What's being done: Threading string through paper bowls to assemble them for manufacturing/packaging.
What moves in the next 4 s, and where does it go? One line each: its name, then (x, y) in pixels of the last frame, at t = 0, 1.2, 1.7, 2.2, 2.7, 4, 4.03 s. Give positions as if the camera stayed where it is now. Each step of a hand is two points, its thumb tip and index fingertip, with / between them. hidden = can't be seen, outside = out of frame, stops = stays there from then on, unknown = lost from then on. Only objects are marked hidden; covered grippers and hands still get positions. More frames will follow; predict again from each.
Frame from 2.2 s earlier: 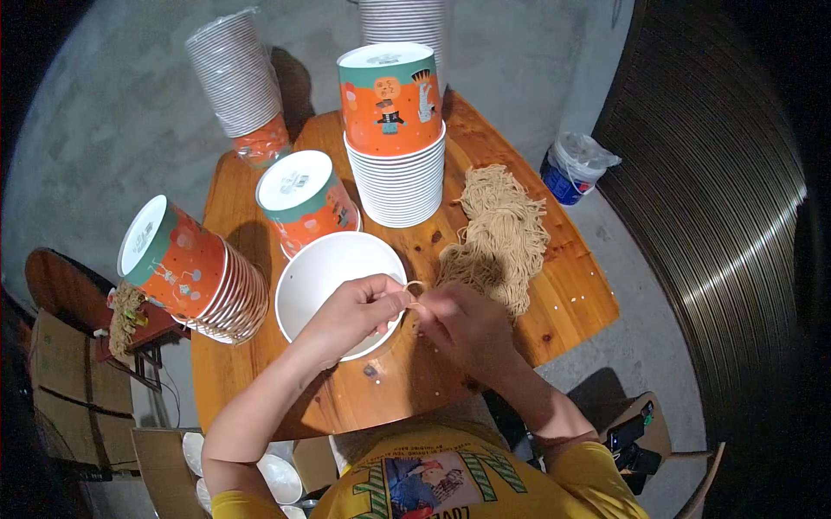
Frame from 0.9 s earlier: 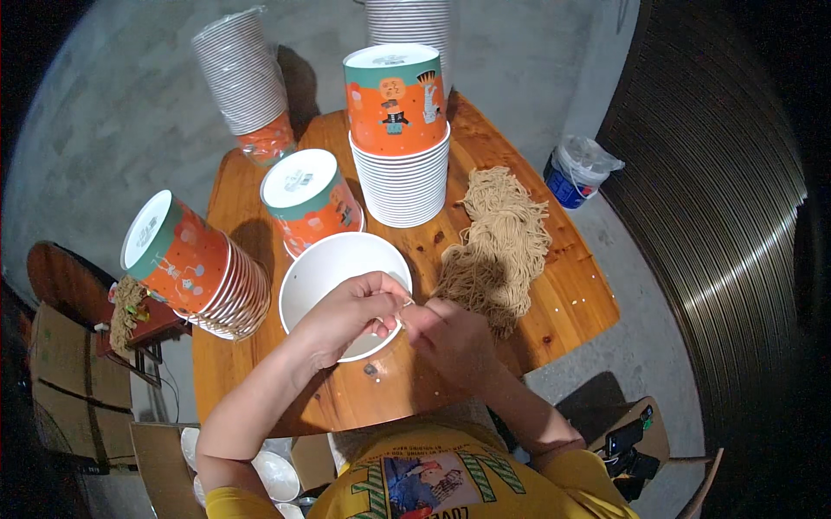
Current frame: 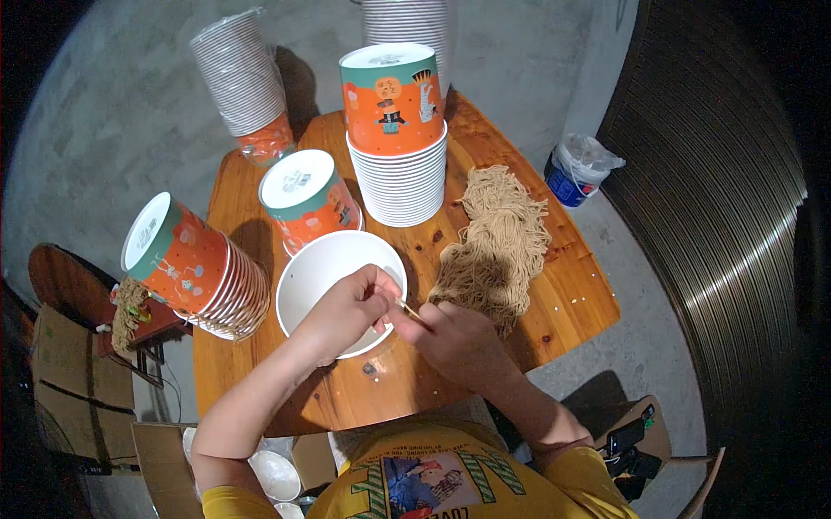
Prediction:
piece of tan string: (409, 310) (413, 298) (414, 297) (414, 294) (416, 294) (412, 303) (412, 305)
left hand: (392, 300)/(397, 299) (395, 301)/(404, 270) (406, 314)/(402, 308) (397, 301)/(392, 287) (405, 312)/(405, 305) (405, 303)/(399, 296) (402, 303)/(396, 298)
right hand: (420, 337)/(397, 316) (407, 303)/(410, 308) (417, 301)/(418, 298) (419, 298)/(422, 296) (420, 299)/(415, 294) (419, 306)/(415, 301) (412, 309)/(409, 305)

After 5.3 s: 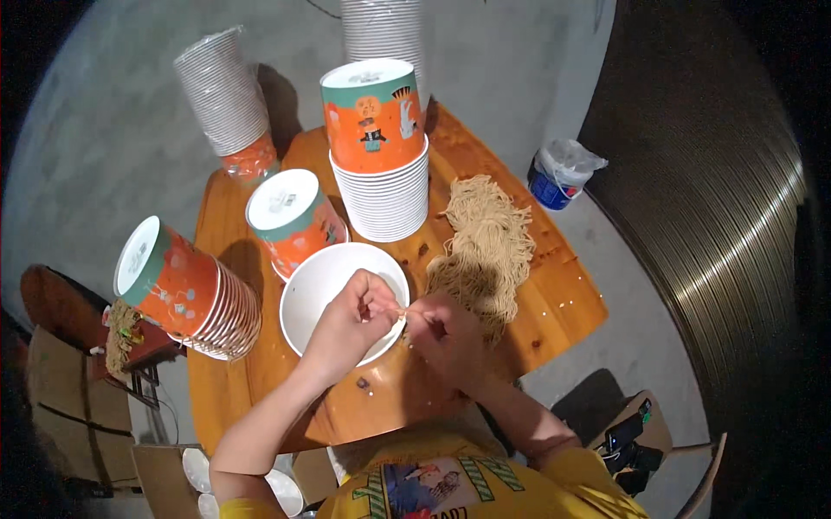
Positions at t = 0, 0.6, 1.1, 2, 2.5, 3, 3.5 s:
left hand: (395, 314)/(389, 303) (396, 311)/(390, 290) (396, 311)/(387, 288) (399, 311)/(390, 289) (399, 311)/(393, 289) (406, 322)/(401, 294) (406, 327)/(399, 322)
right hand: (410, 318)/(415, 312) (417, 315)/(417, 300) (411, 319)/(421, 308) (417, 310)/(418, 306) (426, 310)/(425, 303) (416, 309)/(417, 308) (423, 312)/(422, 313)

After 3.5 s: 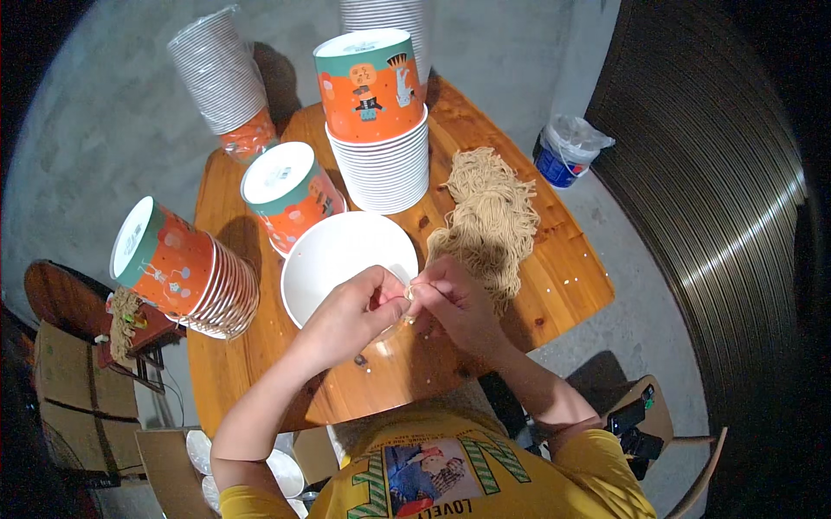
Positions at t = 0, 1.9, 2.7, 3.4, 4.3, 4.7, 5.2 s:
orange paper bowl with white interior: (349, 275) (351, 274) (342, 272) (368, 260) (368, 250) stops
piece of tan string: (410, 293) (411, 305) (389, 321) (372, 345) (367, 348) stops
left hand: (402, 303)/(395, 298) (401, 297)/(391, 294) (359, 307)/(357, 294) (327, 329)/(325, 327) (362, 310)/(381, 314) (360, 315)/(380, 317) (328, 311)/(337, 319)
right hand: (420, 288)/(419, 288) (424, 319)/(426, 313) (392, 349)/(387, 351) (383, 385)/(378, 375) (384, 395)/(382, 386) (379, 392)/(382, 385) (376, 408)/(374, 397)

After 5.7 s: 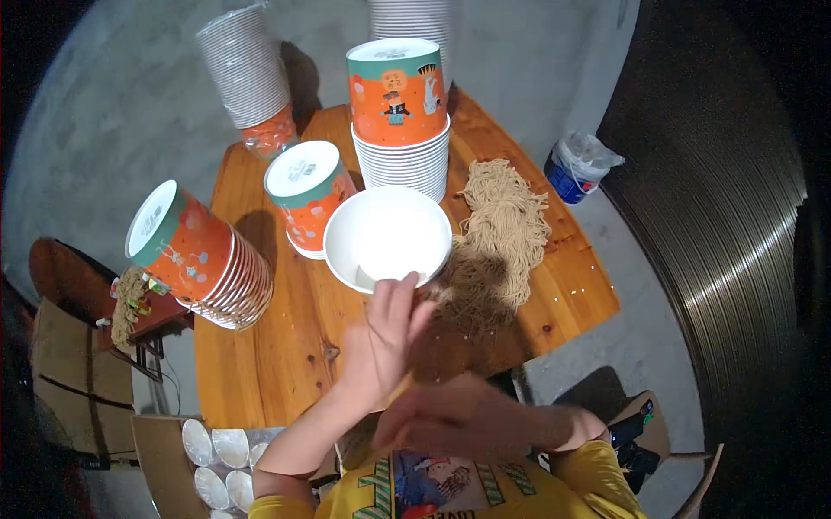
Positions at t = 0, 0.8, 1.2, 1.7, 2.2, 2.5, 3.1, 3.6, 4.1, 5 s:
orange paper bowl with white interior: (388, 243) (340, 294) stops
piece of tan string: (384, 317) (399, 264) (412, 266) (420, 282) (413, 281) (411, 280) (419, 284) (417, 286) (418, 294) (411, 277)
left hand: (421, 311)/(409, 285) (382, 370)/(365, 353) (413, 375)/(411, 373) (391, 372)/(383, 362) (385, 371)/(376, 365) (385, 375)/(376, 369) (366, 362)/(359, 348) (385, 363)/(382, 339) (388, 361)/(377, 358) (370, 344)/(368, 320)
right hand: (400, 432)/(390, 425) (434, 267)/(430, 279) (441, 271)/(440, 294) (403, 371)/(395, 346) (396, 373)/(395, 364) (398, 374)/(403, 365) (407, 345)/(418, 343) (407, 350)/(416, 348) (399, 359)/(403, 348) (393, 335)/(403, 325)

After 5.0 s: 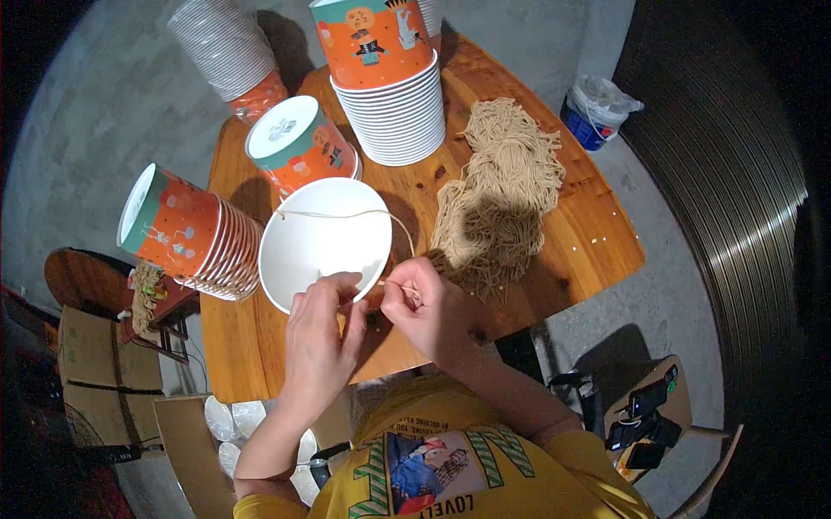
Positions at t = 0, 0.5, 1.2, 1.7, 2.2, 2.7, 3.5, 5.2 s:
piece of tan string: (404, 228) (405, 226) (389, 218) (362, 211) (349, 217) (355, 215) (362, 278) (374, 251)
left hand: (359, 305)/(353, 279) (354, 289)/(352, 270) (370, 278)/(363, 276) (347, 247)/(346, 242) (370, 256)/(379, 247) (387, 259)/(395, 262) (385, 256)/(392, 251) (374, 261)/(375, 245)
right hand: (387, 294)/(397, 283) (381, 291)/(391, 281) (388, 288)/(394, 281) (373, 263)/(376, 258) (379, 243)/(379, 242) (379, 211)/(372, 204) (383, 281)/(389, 276) (389, 254)/(393, 254)

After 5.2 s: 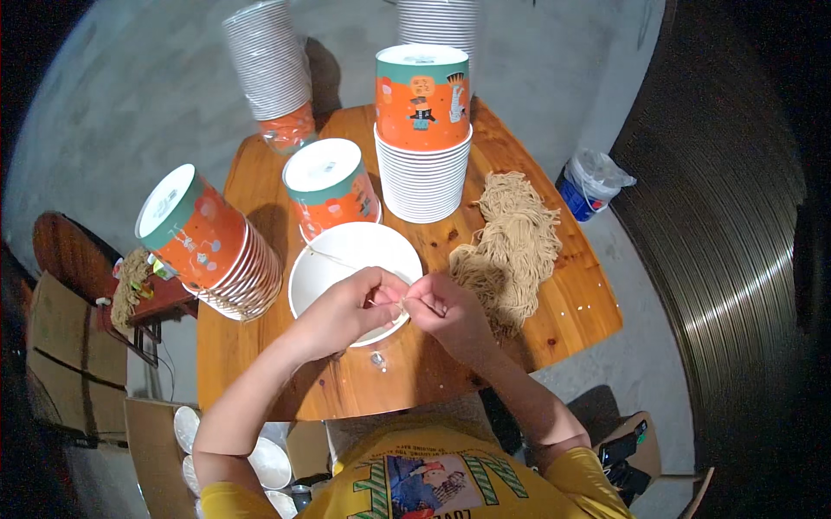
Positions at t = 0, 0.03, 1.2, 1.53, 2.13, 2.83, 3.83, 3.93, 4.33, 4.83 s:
piece of tan string: (397, 300) (397, 300) (397, 296) (398, 297) (400, 298) (405, 295) (403, 296) (404, 297) (405, 298) (399, 279)
left hand: (399, 308)/(399, 294) (400, 309)/(399, 297) (400, 306)/(394, 298) (394, 302)/(391, 302) (397, 306)/(387, 302) (400, 298)/(394, 287) (392, 297)/(383, 274) (392, 298)/(384, 275) (396, 293)/(387, 273) (398, 293)/(392, 258)
right hand: (410, 303)/(413, 304) (410, 303)/(414, 304) (408, 300)/(416, 299) (408, 303)/(417, 302) (410, 306)/(415, 304) (413, 302)/(416, 301) (411, 303)/(415, 300) (412, 300)/(413, 298) (418, 297)/(416, 289) (433, 299)/(417, 292)

